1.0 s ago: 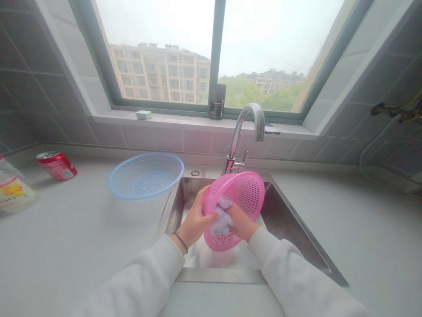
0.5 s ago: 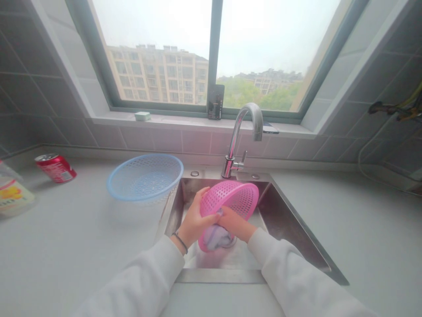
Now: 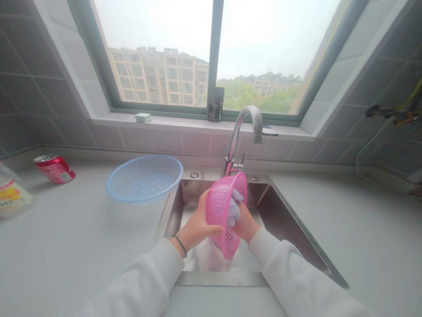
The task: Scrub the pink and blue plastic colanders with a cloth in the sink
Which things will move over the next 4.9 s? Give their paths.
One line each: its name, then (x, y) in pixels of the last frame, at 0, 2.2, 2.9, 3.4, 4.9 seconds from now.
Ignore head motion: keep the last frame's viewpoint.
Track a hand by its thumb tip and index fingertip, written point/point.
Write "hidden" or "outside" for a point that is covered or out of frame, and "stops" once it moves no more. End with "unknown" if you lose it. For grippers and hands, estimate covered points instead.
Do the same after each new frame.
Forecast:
pale lavender cloth: (233, 208) (229, 212) (218, 232) (236, 208) (219, 242)
left hand: (227, 230)/(211, 188) (221, 222)/(207, 188) (214, 211)/(202, 187) (222, 222)/(209, 189) (216, 213)/(211, 193)
right hand: (225, 194)/(222, 198) (219, 201)/(212, 201) (211, 216)/(207, 215) (230, 194)/(228, 200) (215, 232)/(208, 227)

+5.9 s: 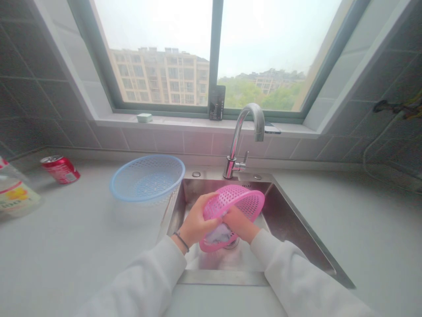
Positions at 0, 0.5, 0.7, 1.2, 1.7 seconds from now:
pale lavender cloth: (218, 233) (219, 242) (219, 243) (222, 213) (218, 236)
left hand: (220, 218)/(218, 194) (221, 220)/(218, 195) (222, 220)/(219, 196) (218, 211)/(213, 192) (217, 209)/(213, 193)
right hand: (215, 216)/(210, 210) (213, 227)/(207, 225) (214, 229)/(208, 226) (219, 200)/(214, 197) (211, 228)/(207, 222)

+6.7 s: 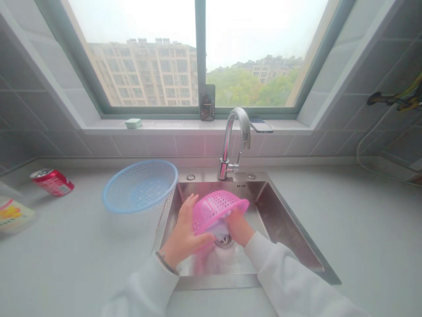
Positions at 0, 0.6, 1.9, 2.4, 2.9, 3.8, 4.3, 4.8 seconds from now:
pink plastic colander: (218, 213) (225, 231) (224, 226) (227, 223) (223, 222) (221, 218) (219, 216) (222, 221)
pale lavender cloth: (220, 229) (209, 240) (210, 236) (215, 215) (214, 218) (213, 224) (209, 234) (215, 213)
left hand: (215, 234)/(198, 195) (207, 217)/(201, 199) (210, 222)/(206, 199) (206, 219)/(204, 196) (211, 225)/(206, 197) unknown
right hand: (213, 210)/(214, 200) (217, 237)/(202, 225) (211, 231)/(205, 224) (210, 211)/(210, 199) unknown

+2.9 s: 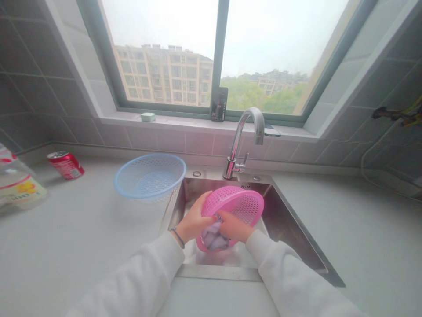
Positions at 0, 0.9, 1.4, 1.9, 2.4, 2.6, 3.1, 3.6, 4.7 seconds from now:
pink plastic colander: (230, 217) (227, 213) (226, 211) (229, 217) (228, 212) (229, 212) (230, 212) (232, 212) (232, 225)
pale lavender cloth: (221, 213) (219, 219) (214, 229) (222, 208) (214, 222) (224, 202) (215, 230) (233, 197) (214, 237)

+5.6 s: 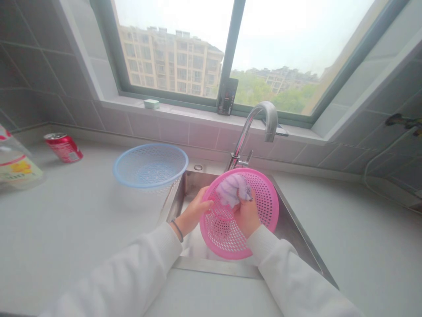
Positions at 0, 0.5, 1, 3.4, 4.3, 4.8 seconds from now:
pink plastic colander: (239, 213) (231, 213) (226, 199) (222, 210) (239, 223) (210, 194)
blue plastic colander: (151, 167) (151, 167) (151, 167) (151, 167) (151, 162) (153, 129)
pale lavender cloth: (233, 191) (214, 220) hidden (259, 197) (238, 203) (251, 186)
left hand: (215, 202)/(216, 189) (214, 200)/(212, 188) (212, 203)/(206, 179) (164, 172)/(180, 176) (157, 175)/(161, 178) (132, 167)/(136, 185)
right hand: (236, 188)/(238, 181) (220, 220)/(208, 207) unknown

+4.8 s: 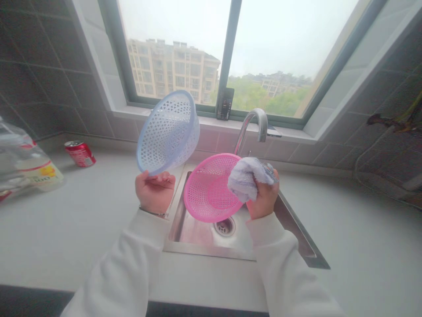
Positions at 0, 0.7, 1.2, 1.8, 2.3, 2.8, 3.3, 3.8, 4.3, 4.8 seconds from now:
pink plastic colander: (214, 188) (181, 179) (158, 163) stops
blue plastic colander: (168, 134) (169, 128) (195, 146) (211, 162) (237, 194) (241, 204) (237, 200) (234, 189) (235, 198) (234, 201)
pale lavender cloth: (249, 179) (209, 160) (223, 173) (252, 189) (243, 187) (237, 194) (239, 194) (239, 189) (232, 195) (229, 196)
left hand: (149, 166)/(152, 181) (151, 163)/(156, 178) (176, 172)/(176, 182) (182, 180)/(179, 189) (220, 199)/(214, 210) (230, 214)/(219, 217) (231, 216)/(223, 219) (235, 217)/(216, 183) (232, 203)/(217, 184) (225, 196)/(217, 184)
right hand: (255, 172)/(261, 172) (216, 154)/(217, 155) (226, 163)/(225, 164) (256, 184)/(259, 181) (245, 188)/(250, 185) (233, 189)/(235, 185) (235, 190)/(237, 186) (233, 186)/(229, 181) (226, 192)/(221, 187) (220, 199)/(217, 192)

